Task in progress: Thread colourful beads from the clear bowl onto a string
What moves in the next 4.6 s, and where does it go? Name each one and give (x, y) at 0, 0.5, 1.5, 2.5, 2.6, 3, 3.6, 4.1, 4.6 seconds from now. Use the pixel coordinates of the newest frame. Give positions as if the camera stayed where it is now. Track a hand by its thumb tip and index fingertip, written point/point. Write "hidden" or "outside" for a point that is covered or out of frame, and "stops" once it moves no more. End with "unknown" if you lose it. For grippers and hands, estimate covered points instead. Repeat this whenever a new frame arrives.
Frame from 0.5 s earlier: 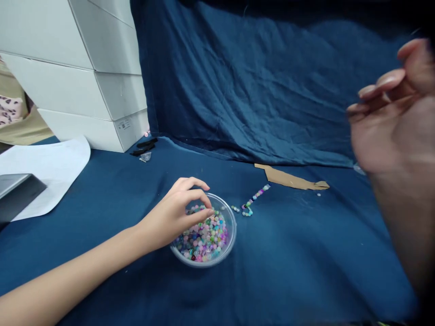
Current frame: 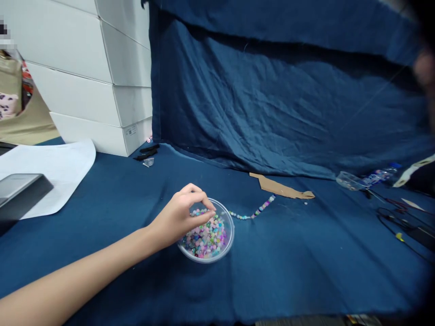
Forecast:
string of colourful beads: hidden hidden (257, 222) (258, 223) (258, 223) (258, 222) (260, 219) (241, 211) (264, 219)
small pale bead: hidden hidden (212, 207) (212, 207) (212, 207) (213, 208) (228, 206) (240, 204) hidden
left hand: (214, 213)/(214, 212) (216, 213)/(215, 210) (216, 213)/(218, 203) (216, 213)/(220, 204) (216, 214)/(219, 204) (216, 214)/(221, 204) (215, 212)/(220, 199) stops

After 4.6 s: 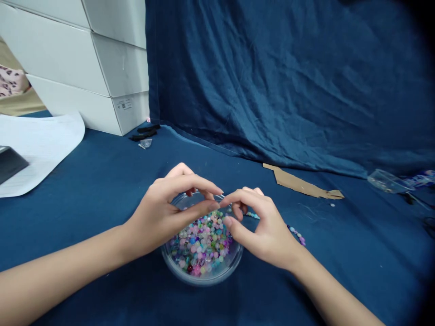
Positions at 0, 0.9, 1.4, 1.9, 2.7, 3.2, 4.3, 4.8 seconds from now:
left hand: (216, 206)/(222, 194) (202, 255)/(207, 252) (201, 256)/(205, 257) (205, 245)/(205, 251) (222, 215)/(224, 206) (221, 217)/(221, 212) stops
right hand: (226, 218)/(222, 212) (220, 205)/(216, 212) (220, 204)/(217, 212) (220, 204)/(216, 213) (232, 204)/(226, 217) (229, 210)/(225, 223) (228, 206)/(225, 221) (225, 209)/(224, 223)

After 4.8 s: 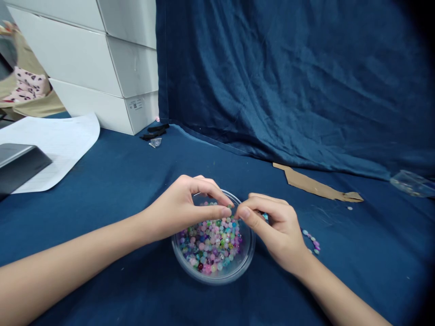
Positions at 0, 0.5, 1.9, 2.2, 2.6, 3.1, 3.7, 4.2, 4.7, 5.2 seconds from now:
string of colourful beads: (313, 239) (313, 239) (261, 215) (314, 238) (310, 235) (309, 234) (312, 235) (316, 240) (315, 240) (312, 240)
small translucent bead: (230, 208) (230, 207) (247, 198) hidden hidden hidden hidden hidden hidden hidden
left hand: (234, 215)/(233, 210) (233, 214)/(235, 206) (228, 205)/(235, 197) (227, 204)/(234, 198) (223, 201)/(228, 200) (218, 235)/(216, 240) (217, 244)/(216, 247) (232, 223)/(231, 221) (234, 223)/(239, 209) (233, 225)/(238, 213)
right hand: (238, 208)/(236, 223) (238, 212)/(245, 233) (256, 184)/(249, 193) (240, 208)/(236, 213) (231, 215)/(229, 218) (238, 198)/(234, 210) (236, 196)/(234, 208) (250, 193)/(239, 200) (252, 201)/(240, 201) (246, 202)/(236, 198)

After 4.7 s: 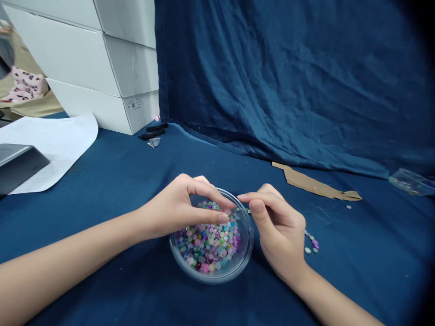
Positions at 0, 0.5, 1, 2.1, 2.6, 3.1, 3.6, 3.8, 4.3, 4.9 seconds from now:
string of colourful beads: (312, 239) (309, 239) (309, 238) (309, 238) (309, 237) (308, 235) (306, 233) (307, 234) (305, 232) (311, 237)
small translucent bead: (228, 213) (228, 215) (228, 215) (228, 214) (227, 206) (228, 205) (237, 202) (240, 201) (249, 199) (250, 199)
left hand: (232, 222)/(236, 208) (230, 224)/(236, 213) (231, 224)/(236, 213) (232, 223)/(235, 212) (232, 212)/(237, 203) (231, 210)/(238, 201) (232, 212)/(236, 200) (233, 212)/(235, 204) (232, 208)/(235, 203) (232, 206)/(234, 201)
right hand: (250, 200)/(238, 201) (244, 202)/(233, 198) (240, 204)/(229, 199) (242, 201)/(231, 200) (243, 201)/(232, 201) (239, 200)/(231, 207) (238, 202)/(233, 212) (240, 200)/(236, 214) (241, 204)/(241, 195) (233, 205)/(232, 207)

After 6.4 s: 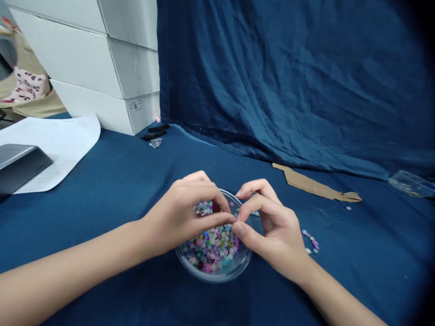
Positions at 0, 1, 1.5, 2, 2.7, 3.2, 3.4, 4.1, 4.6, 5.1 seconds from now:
string of colourful beads: (311, 238) (315, 240) (317, 241) (317, 242) (316, 241) (308, 235) (308, 236) (315, 249) stops
left hand: (233, 219)/(229, 215) (238, 228)/(237, 229) (234, 212)/(233, 198) (232, 206)/(232, 198) (230, 207)/(228, 212) (207, 225)/(208, 227) (201, 231)/(203, 233) (232, 213)/(237, 208) (233, 217)/(238, 211) (232, 217)/(238, 210)
right hand: (230, 223)/(237, 224) (230, 229)/(225, 233) (238, 207)/(234, 210) (241, 203)/(240, 213) (237, 208)/(236, 212) (234, 207)/(233, 214) (233, 206)/(233, 213) (251, 211)/(251, 215) (248, 212)/(247, 214) (248, 210)/(248, 214)

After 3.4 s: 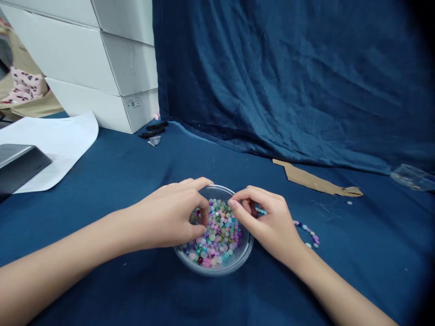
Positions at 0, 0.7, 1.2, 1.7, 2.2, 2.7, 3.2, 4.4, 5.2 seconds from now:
string of colourful beads: (308, 230) (314, 243) (315, 241) (314, 241) (314, 240) (312, 235) (312, 234) (312, 232) (308, 228)
left hand: (200, 227)/(202, 229) (230, 209)/(235, 204) (231, 213)/(236, 206) (230, 213)/(236, 206) (230, 212)/(237, 206) (231, 210)/(236, 207) (230, 209)/(237, 206) (228, 200)/(234, 190) (206, 222)/(204, 220)
right hand: (232, 202)/(232, 208) (250, 206)/(250, 210) (247, 207)/(245, 210) (247, 205)/(246, 209) (245, 207)/(245, 210) (237, 209)/(237, 214) (237, 210)/(239, 217) (244, 189)/(241, 194) (231, 203)/(230, 209)

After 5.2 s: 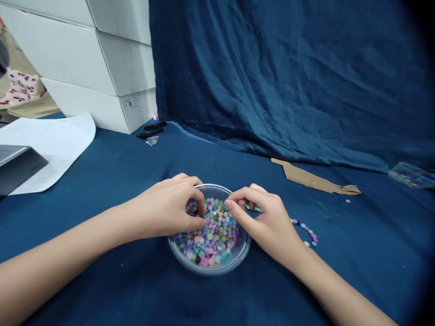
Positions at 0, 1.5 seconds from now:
string of colourful beads: (304, 227) (311, 236)
left hand: (203, 222)/(201, 220) (229, 213)/(227, 206)
right hand: (228, 202)/(227, 208) (240, 203)/(238, 208)

